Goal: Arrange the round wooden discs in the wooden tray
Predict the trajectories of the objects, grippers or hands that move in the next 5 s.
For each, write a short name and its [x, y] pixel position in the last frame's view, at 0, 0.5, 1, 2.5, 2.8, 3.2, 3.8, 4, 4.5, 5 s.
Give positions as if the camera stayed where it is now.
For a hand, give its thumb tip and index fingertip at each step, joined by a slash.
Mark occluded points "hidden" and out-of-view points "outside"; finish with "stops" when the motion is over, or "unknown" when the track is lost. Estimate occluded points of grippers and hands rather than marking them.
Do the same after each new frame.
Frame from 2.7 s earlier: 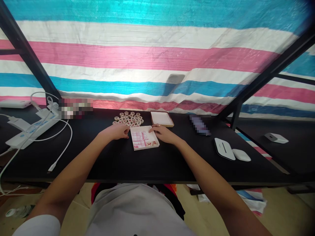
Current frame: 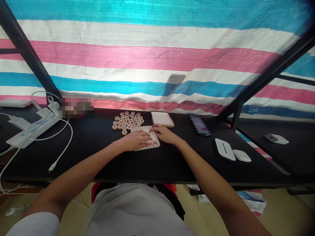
round wooden chess disc: [150, 144] [150, 143] [149, 143] [125, 132] stops
left hand: [148, 144]/[152, 141] [149, 145]/[151, 145] [149, 145]/[154, 146] [127, 138]/[126, 135] [125, 141]/[124, 137] [123, 139]/[121, 135] [125, 134]/[119, 131] [128, 134]/[118, 135] [130, 140]/[125, 140] [130, 137]/[123, 139]

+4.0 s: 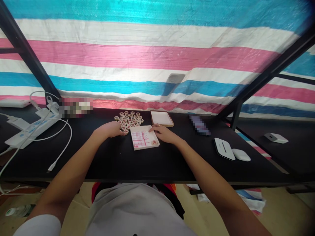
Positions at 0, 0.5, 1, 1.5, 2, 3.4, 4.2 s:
round wooden chess disc: [155, 142] [155, 142] [155, 142] [155, 142] [153, 142] [125, 133] [126, 132]
left hand: [127, 134]/[118, 135] [129, 140]/[125, 140] [129, 137]/[122, 139] [147, 145]/[153, 145] [151, 144]/[153, 146] [125, 141]/[124, 137] [124, 140]/[121, 137]

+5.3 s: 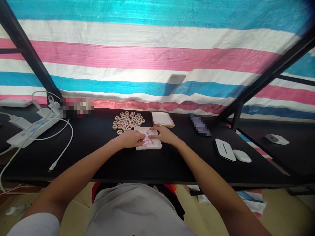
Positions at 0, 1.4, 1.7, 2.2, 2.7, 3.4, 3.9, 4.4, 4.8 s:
folded red-lined chessboard sheet: [148, 138] [149, 138] [149, 138] [146, 136] [146, 136] [145, 138] [145, 134] [145, 131] [146, 129]
wooden box lid with yellow rim: [163, 119] [163, 119] [163, 119] [163, 119] [163, 119] [167, 120] [171, 121] stops
left hand: [142, 142]/[139, 142] [142, 142]/[139, 143] [143, 142]/[138, 143] [143, 133]/[144, 127] [140, 130]/[143, 120] [141, 133]/[143, 132] [141, 128]/[141, 128] [142, 125]/[141, 126] [142, 121]/[142, 125]
right hand: [149, 137]/[149, 131] [151, 135]/[150, 134] [153, 133]/[152, 134] [153, 130]/[153, 130] [152, 131]/[150, 125] [161, 127]/[159, 127] [163, 127]/[163, 126] [163, 125]/[163, 122] [158, 130]/[156, 125]

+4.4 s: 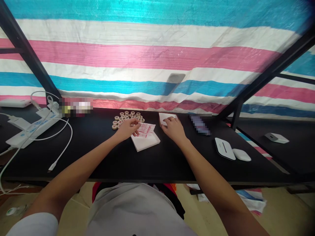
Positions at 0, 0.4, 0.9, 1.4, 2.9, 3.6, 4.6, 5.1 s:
folded red-lined chessboard sheet: [145, 130] [146, 128] [147, 124] [147, 126] [148, 126] [156, 120] [151, 123] [151, 122]
left hand: [142, 125]/[141, 126] [141, 121]/[141, 125] [142, 125]/[142, 123] [141, 128]/[144, 127] [143, 130]/[146, 128] [141, 137]/[140, 139] stops
right hand: [163, 124]/[163, 122] [158, 130]/[156, 125] [152, 126]/[152, 118] [153, 128]/[154, 116] [153, 128]/[151, 127] [158, 123]/[157, 118] [158, 125]/[156, 121] [160, 127]/[162, 128]

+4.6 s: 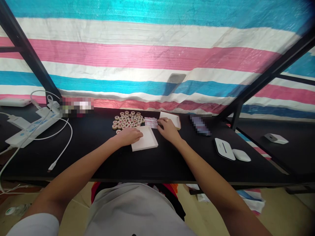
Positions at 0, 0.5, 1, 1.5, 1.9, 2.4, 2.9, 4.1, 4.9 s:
shallow wooden tray with white inside: [144, 138] [144, 138] [144, 138] [144, 141] [139, 143] [134, 144] [140, 147] [141, 138] [138, 140]
round wooden chess disc: [118, 132] [118, 132] [118, 132] [118, 132] [118, 132] [118, 132] [118, 132] [118, 132] [120, 124]
left hand: [140, 137]/[141, 138] [140, 137]/[140, 138] [139, 136]/[140, 138] [140, 140]/[142, 141] [137, 151]/[137, 148] [127, 159]/[130, 149] [121, 141]/[117, 145] [113, 128]/[113, 125] [123, 127]/[120, 125]
right hand: [158, 125]/[156, 121] [160, 127]/[162, 128] [153, 129]/[151, 128] [153, 136]/[150, 137] [148, 140]/[146, 141] [144, 142]/[143, 142] [149, 140]/[148, 141] [150, 134]/[147, 135] [151, 135]/[145, 134]

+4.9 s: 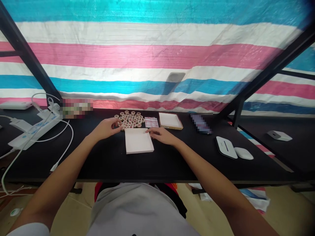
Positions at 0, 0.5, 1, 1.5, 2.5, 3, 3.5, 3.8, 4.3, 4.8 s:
round wooden chess disc: [120, 124] [127, 133] [126, 136] [128, 134] stops
round wooden chess disc: hidden hidden hidden hidden hidden [120, 129] [120, 129] [127, 134] [128, 138] [128, 138]
left hand: [123, 127]/[121, 125] [132, 137]/[131, 135] [131, 139]/[131, 136] [130, 136]/[131, 132] [125, 128]/[126, 128] [122, 131]/[122, 131] [122, 131]/[120, 132] [131, 136]/[128, 137] [134, 140]/[132, 141] [133, 140]/[132, 141]

